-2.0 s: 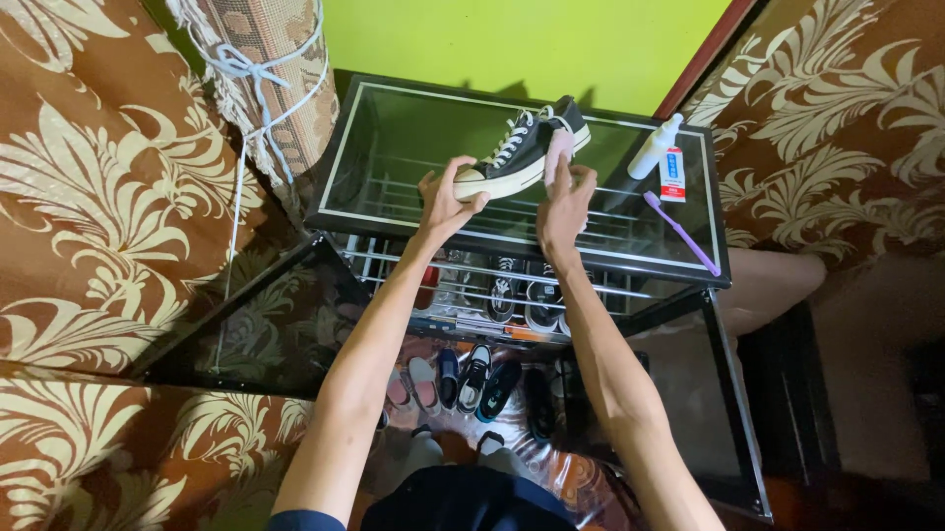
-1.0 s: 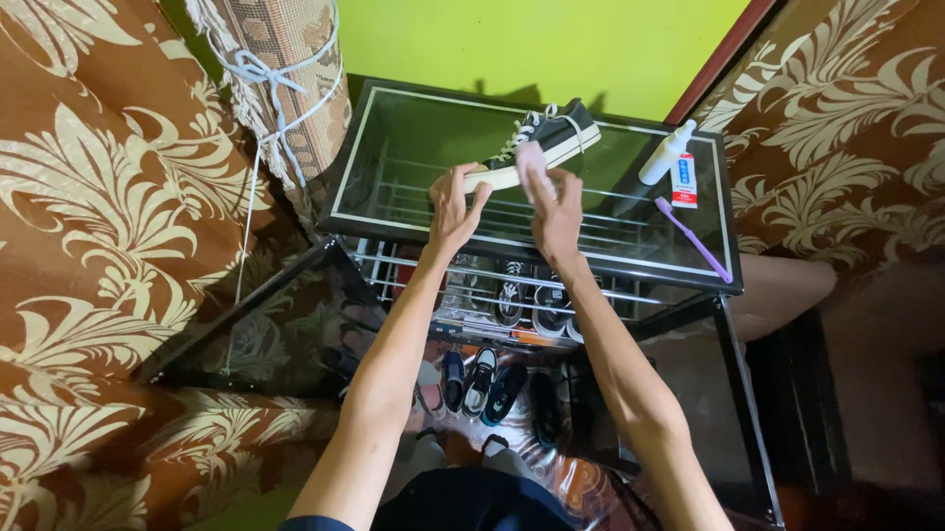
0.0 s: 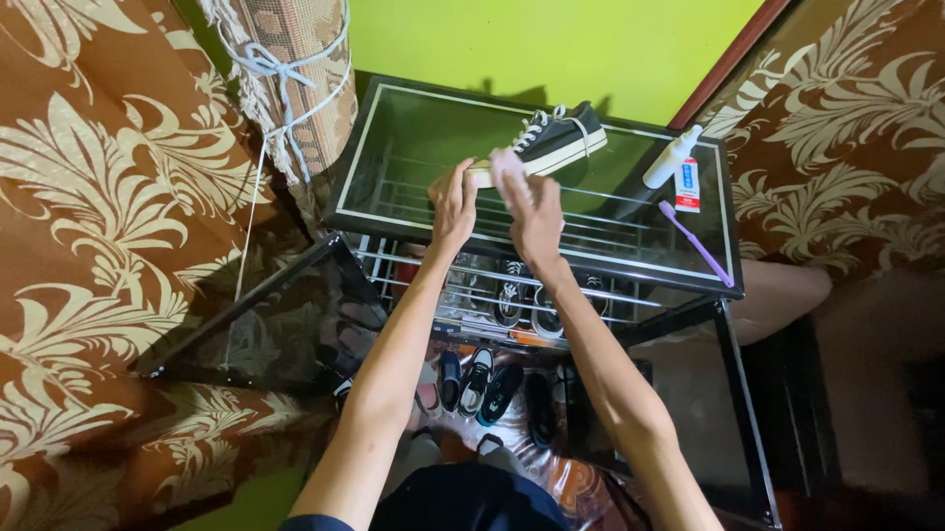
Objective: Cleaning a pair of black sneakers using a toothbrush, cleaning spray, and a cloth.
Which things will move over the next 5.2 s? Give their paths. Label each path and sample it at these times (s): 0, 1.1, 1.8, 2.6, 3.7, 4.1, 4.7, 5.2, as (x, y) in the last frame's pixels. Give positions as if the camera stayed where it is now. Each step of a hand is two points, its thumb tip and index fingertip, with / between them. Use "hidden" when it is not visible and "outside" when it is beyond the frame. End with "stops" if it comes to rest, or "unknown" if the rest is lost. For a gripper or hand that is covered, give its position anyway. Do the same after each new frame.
black sneaker with white laces: (543, 148) (543, 146) (544, 144) (538, 165) (544, 155) (539, 165) (538, 164) (528, 166)
pink cloth: (508, 171) (486, 171) (483, 174) (559, 168) (575, 167) (566, 166) (563, 166) (541, 172)
left hand: (475, 176)/(477, 158) (468, 177)/(463, 159) (464, 185)/(461, 164) (511, 196)/(488, 167) (522, 195)/(494, 162) (510, 191)/(490, 168) (499, 181)/(500, 160) (504, 198)/(505, 168)
right hand: (527, 207)/(502, 174) (507, 198)/(480, 173) (501, 204)/(470, 184) (569, 195)/(553, 163) (587, 209)/(576, 162) (578, 206)/(566, 167) (572, 201)/(562, 164) (555, 211)/(546, 165)

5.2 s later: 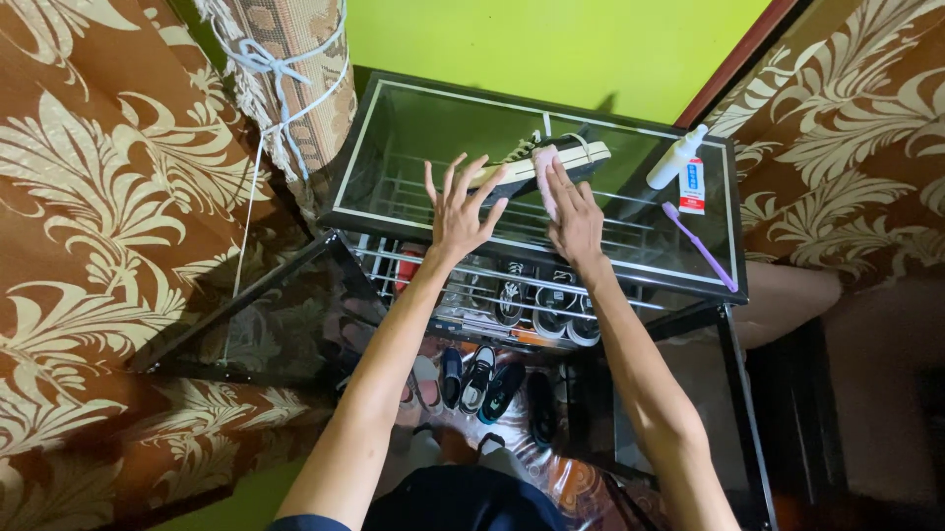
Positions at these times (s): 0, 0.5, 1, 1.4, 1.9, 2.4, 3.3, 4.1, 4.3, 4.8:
black sneaker with white laces: (532, 167) (531, 167) (543, 164) (553, 154) (552, 156) (550, 158) (538, 159) (540, 161) stops
pink cloth: (545, 173) (545, 163) (549, 163) (540, 160) (528, 163) (511, 162) (554, 155) (556, 162) (609, 148) (570, 162)
right hand: (558, 212)/(549, 166) (564, 199)/(546, 165) (560, 205)/(546, 167) (561, 188)/(540, 160) (550, 198)/(530, 169) (528, 200)/(506, 171) (574, 195)/(555, 168) (573, 206)/(555, 178) (615, 188)/(606, 156) (585, 199)/(570, 171)

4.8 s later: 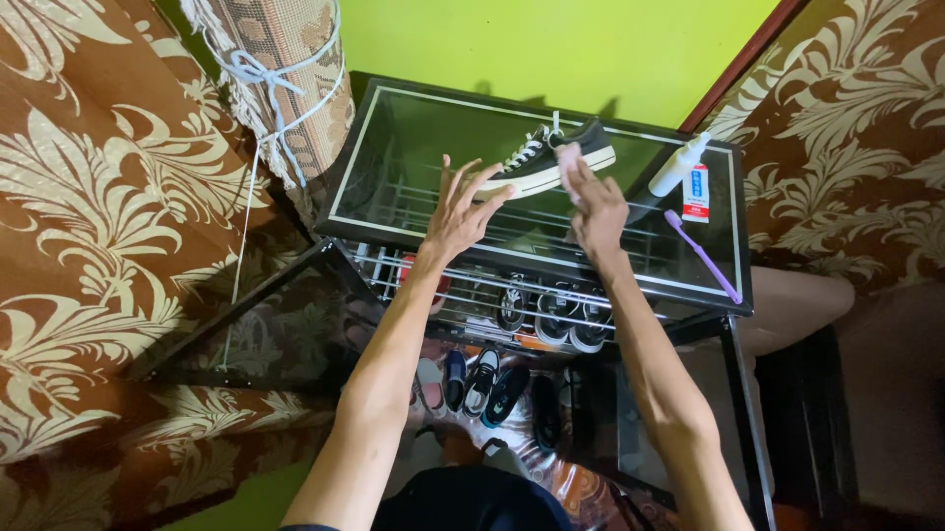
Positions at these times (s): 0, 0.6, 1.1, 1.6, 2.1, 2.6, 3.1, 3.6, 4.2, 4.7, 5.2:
black sneaker with white laces: (543, 165) (547, 167) (542, 169) (549, 174) (560, 170) (554, 175) (551, 174) (550, 170) (532, 154) stops
pink cloth: (569, 164) (573, 151) (549, 167) (569, 168) (537, 183) (611, 185) (604, 204) stops
white spray bottle: (678, 165) (678, 165) (678, 165) (678, 165) (678, 165) (678, 165) (681, 157) (673, 160) (611, 225) (613, 219) (605, 210)
left hand: (501, 199)/(513, 187) (505, 205)/(520, 194) (512, 213)/(522, 202) (510, 220)/(514, 184) (508, 210)/(501, 164) (511, 210)/(500, 166) (512, 213)/(499, 166) (514, 212)/(498, 167) (508, 200)/(481, 165) (514, 205)/(484, 174) (513, 203)/(480, 174)
right hand: (585, 201)/(569, 173) (593, 189)/(579, 156) (573, 197)/(554, 172) (587, 213)/(563, 184) (562, 219)/(540, 196) (598, 223)/(610, 200) (660, 165)/(712, 152) (680, 155)/(686, 143) (658, 169)/(608, 215) (645, 164)/(620, 214) (607, 147)/(589, 202)

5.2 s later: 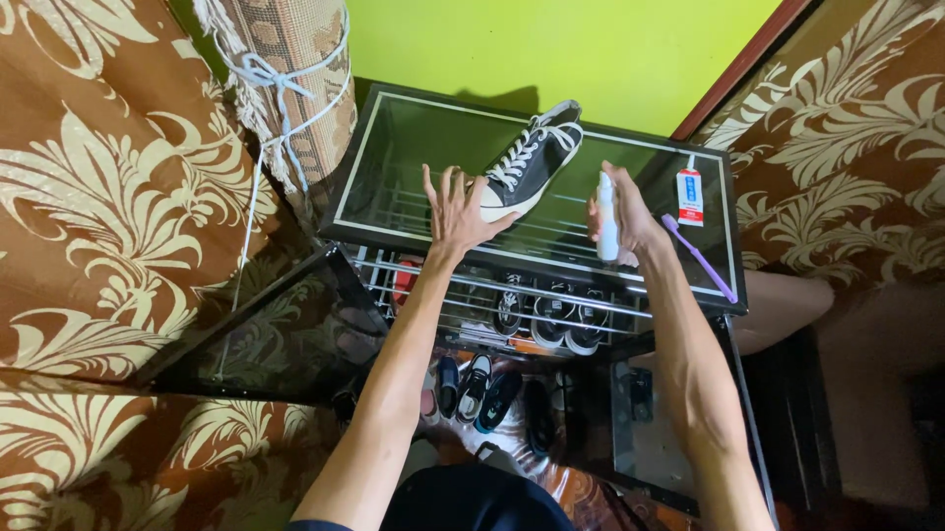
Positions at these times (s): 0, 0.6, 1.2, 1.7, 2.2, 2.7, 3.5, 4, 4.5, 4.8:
white spray bottle: (607, 218) (577, 211) (585, 203) (691, 164) (719, 158) (692, 161) (685, 169) stops
purple toothbrush: (700, 258) (700, 258) (700, 258) (700, 258) (700, 258) (700, 258) (700, 258) (728, 284) (637, 198) (562, 200)
right hand: (608, 157)/(590, 210) (565, 158)/(559, 202) (580, 144)/(568, 189) (671, 158)/(699, 151) (704, 154)/(728, 149) (672, 166)/(702, 153) (676, 204)/(679, 201) (679, 250)/(686, 240) (628, 216)/(626, 204) (551, 213)/(564, 226)

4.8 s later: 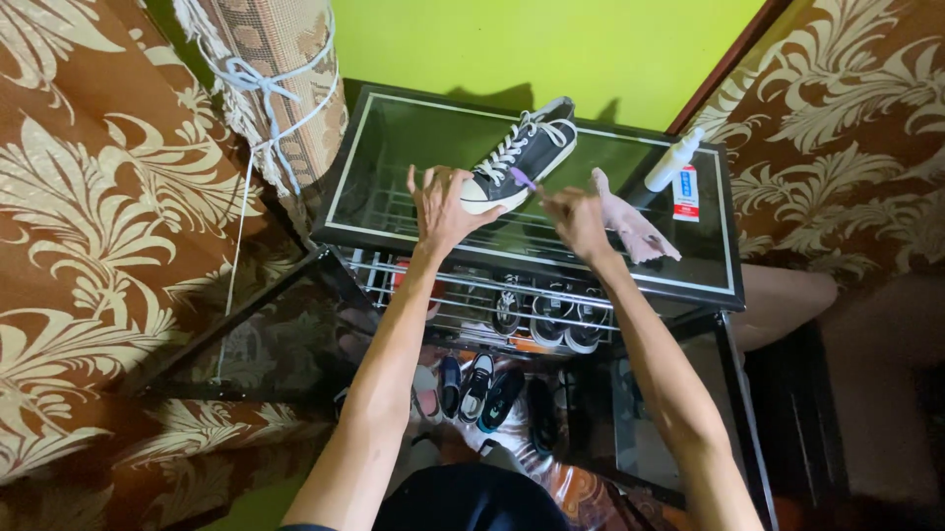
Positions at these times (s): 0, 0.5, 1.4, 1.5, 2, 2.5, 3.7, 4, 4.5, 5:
purple toothbrush: (537, 190) (538, 181) (535, 191) (523, 198) (566, 158) (519, 198) (543, 183) (573, 156) (540, 196) (571, 163)
right hand: (539, 207)/(552, 221) (542, 208)/(555, 206) (553, 222)/(551, 210) (542, 224)/(539, 216) (572, 175)/(565, 165) (535, 218)/(534, 216) (555, 198)/(554, 205) (580, 176)/(573, 169) (551, 217)/(552, 219) (581, 192)/(571, 163)

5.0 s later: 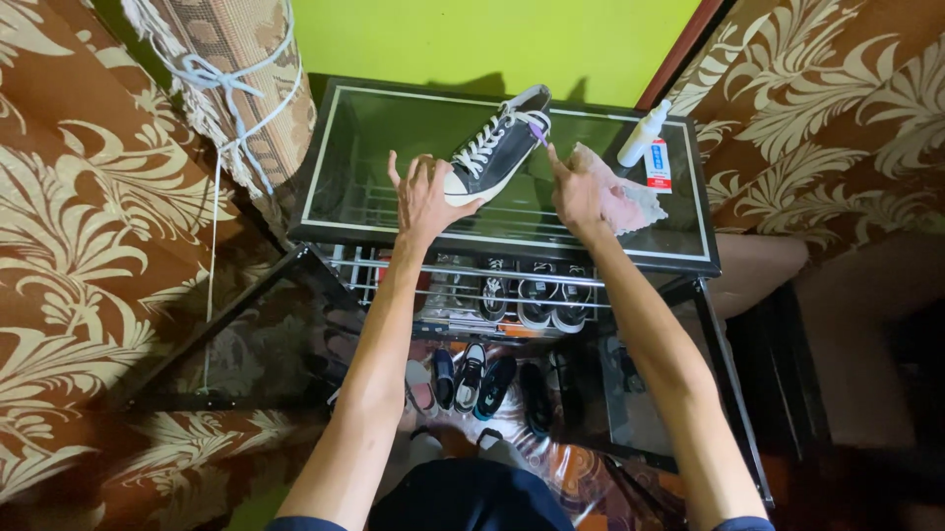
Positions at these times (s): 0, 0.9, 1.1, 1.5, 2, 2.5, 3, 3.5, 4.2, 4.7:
pink cloth: (625, 199) (625, 199) (625, 199) (625, 199) (625, 199) (625, 199) (625, 199) (572, 164) (485, 149) (507, 134)
purple toothbrush: (546, 145) (553, 155) (543, 162) (515, 185) (547, 151) (676, 180) (694, 249) (676, 211) stops
left hand: (480, 197)/(448, 169) (480, 195)/(447, 163) (476, 195)/(446, 165) (476, 195)/(448, 167) (476, 194)/(450, 163) (469, 189)/(469, 161) (479, 188)/(467, 160) (478, 191)/(464, 160) (476, 193)/(464, 165) (475, 192)/(458, 159)
right hand: (559, 174)/(547, 146) (560, 184)/(557, 181) (555, 189)/(553, 185) (539, 207)/(536, 210) (560, 185)/(548, 156) (684, 191)/(677, 178) (653, 195)/(651, 181) (582, 185)/(570, 180) (502, 179)/(493, 161) (526, 173)/(525, 134)

